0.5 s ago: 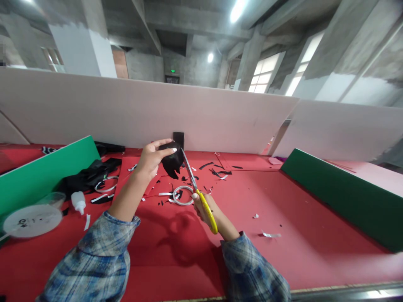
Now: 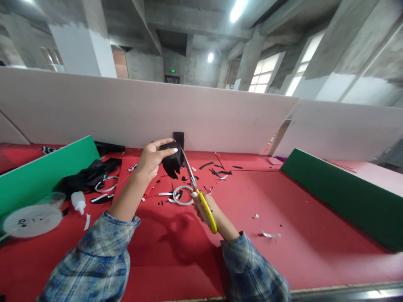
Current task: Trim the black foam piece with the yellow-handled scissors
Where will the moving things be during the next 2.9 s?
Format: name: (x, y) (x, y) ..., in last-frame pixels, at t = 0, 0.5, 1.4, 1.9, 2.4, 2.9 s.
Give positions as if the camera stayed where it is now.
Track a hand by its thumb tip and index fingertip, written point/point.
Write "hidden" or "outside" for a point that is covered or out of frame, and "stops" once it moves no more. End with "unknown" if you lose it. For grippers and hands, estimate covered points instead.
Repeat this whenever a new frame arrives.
black foam piece: (173, 159) (173, 159) (188, 193) (184, 210) (171, 226) (156, 225)
yellow-handled scissors: (199, 190) (200, 190) (215, 179) (202, 186) (208, 182) (215, 185)
left hand: (178, 149)/(174, 140) (178, 150)/(174, 140) (180, 188)/(176, 178) (187, 212)/(186, 193) (169, 223)/(177, 200) (159, 220)/(171, 203)

